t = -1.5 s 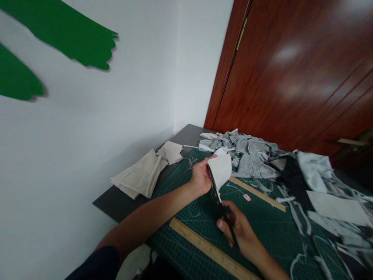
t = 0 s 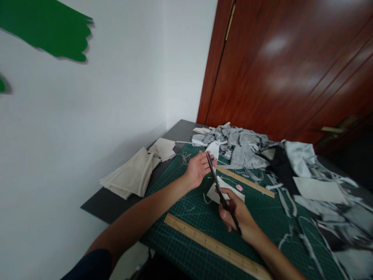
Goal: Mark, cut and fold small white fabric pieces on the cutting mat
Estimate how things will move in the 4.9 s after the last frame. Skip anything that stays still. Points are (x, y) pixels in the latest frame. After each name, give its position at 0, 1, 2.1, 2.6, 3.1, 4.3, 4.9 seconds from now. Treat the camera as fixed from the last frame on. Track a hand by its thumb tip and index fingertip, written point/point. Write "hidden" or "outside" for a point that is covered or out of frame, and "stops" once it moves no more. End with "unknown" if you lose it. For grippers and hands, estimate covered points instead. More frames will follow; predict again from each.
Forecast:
small white fabric piece: (225, 191) (235, 182) (238, 178) stops
black scissors: (221, 196) (265, 181) (292, 187) stops
left hand: (204, 151)/(210, 154) (227, 175)/(219, 182) (229, 170)/(222, 177) (209, 152)/(226, 175) (225, 167)/(217, 175) (221, 161)/(217, 170) (225, 166)/(219, 172)
right hand: (218, 211)/(215, 194) (267, 194)/(263, 187) (250, 176)/(248, 177) (251, 175)/(248, 176) (269, 173)/(250, 178) (251, 175)/(251, 176) (252, 176)/(250, 177)

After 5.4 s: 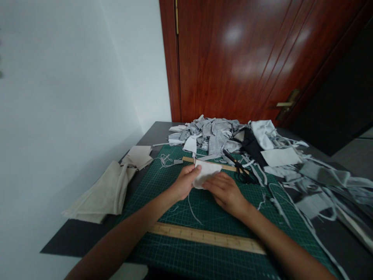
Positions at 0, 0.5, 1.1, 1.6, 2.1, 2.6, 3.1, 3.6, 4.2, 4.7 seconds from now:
small white fabric piece: (206, 172) (210, 178) (211, 178) (210, 175) (208, 172) (209, 173) (209, 174) (208, 176) (209, 171) (206, 172)
left hand: (200, 164)/(208, 168) (206, 171)/(213, 172) (211, 176)/(215, 174) (207, 171)/(210, 170) (203, 168)/(207, 167) (204, 171)/(210, 170) (204, 171)/(209, 172) (209, 173)/(209, 171) (203, 166)/(208, 174) unknown
right hand: (210, 187)/(200, 187) (213, 173)/(214, 171) (214, 172)/(215, 170) (213, 171)/(222, 160) (213, 173)/(221, 169) (215, 169)/(221, 175) (215, 169)/(221, 173) (213, 170)/(218, 175) (213, 183)/(208, 184) (201, 194)/(206, 179)

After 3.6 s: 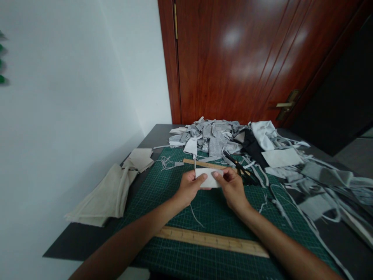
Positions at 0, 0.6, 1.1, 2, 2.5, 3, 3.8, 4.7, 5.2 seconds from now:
left hand: (210, 175)/(210, 173) (203, 168)/(209, 176) unknown
right hand: (214, 172)/(218, 176) (214, 185)/(209, 186) (202, 196)/(207, 181) (216, 171)/(213, 177) (216, 171)/(213, 177) (214, 173)/(212, 178) (208, 177)/(208, 182) (202, 183)/(203, 181) (215, 173)/(214, 181)

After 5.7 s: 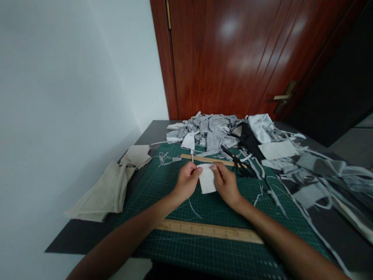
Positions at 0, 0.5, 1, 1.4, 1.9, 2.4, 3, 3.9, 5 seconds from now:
small white fabric piece: (207, 178) (197, 169) (201, 167) (207, 169) (207, 171) (203, 176) (204, 177) (204, 178) (203, 181)
left hand: (203, 167)/(197, 174) (194, 157)/(188, 164) (199, 161)/(192, 166) (204, 169)/(200, 172) (205, 170)/(205, 166) (209, 173)/(206, 174) (205, 167)/(203, 174) (206, 170)/(203, 173) (211, 174)/(202, 173)
right hand: (212, 168)/(209, 171) (209, 175)/(202, 167) (207, 172)/(205, 175) (211, 166)/(209, 173) (211, 167)/(211, 173) (208, 170)/(209, 177) (208, 171)/(209, 177) (208, 171)/(208, 176) (207, 172)/(205, 179)

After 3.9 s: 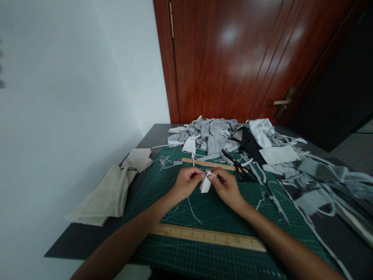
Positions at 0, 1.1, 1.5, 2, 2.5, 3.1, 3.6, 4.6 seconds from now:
small white fabric piece: (206, 183) (204, 186) (205, 185) (206, 184) (208, 185) (207, 183) (204, 174) (207, 177)
left hand: (207, 175)/(205, 178) (212, 179)/(203, 178) (211, 177)/(205, 176) (207, 174)/(204, 174) (208, 176)/(204, 177) (206, 173)/(202, 178) (201, 166)/(197, 172) (207, 173)/(207, 171)
right hand: (209, 176)/(209, 181) (208, 177)/(206, 184) (208, 176)/(208, 181) (207, 175)/(208, 176) (207, 175)/(207, 176) (209, 174)/(211, 181) (213, 176)/(210, 164) (209, 173)/(212, 174)

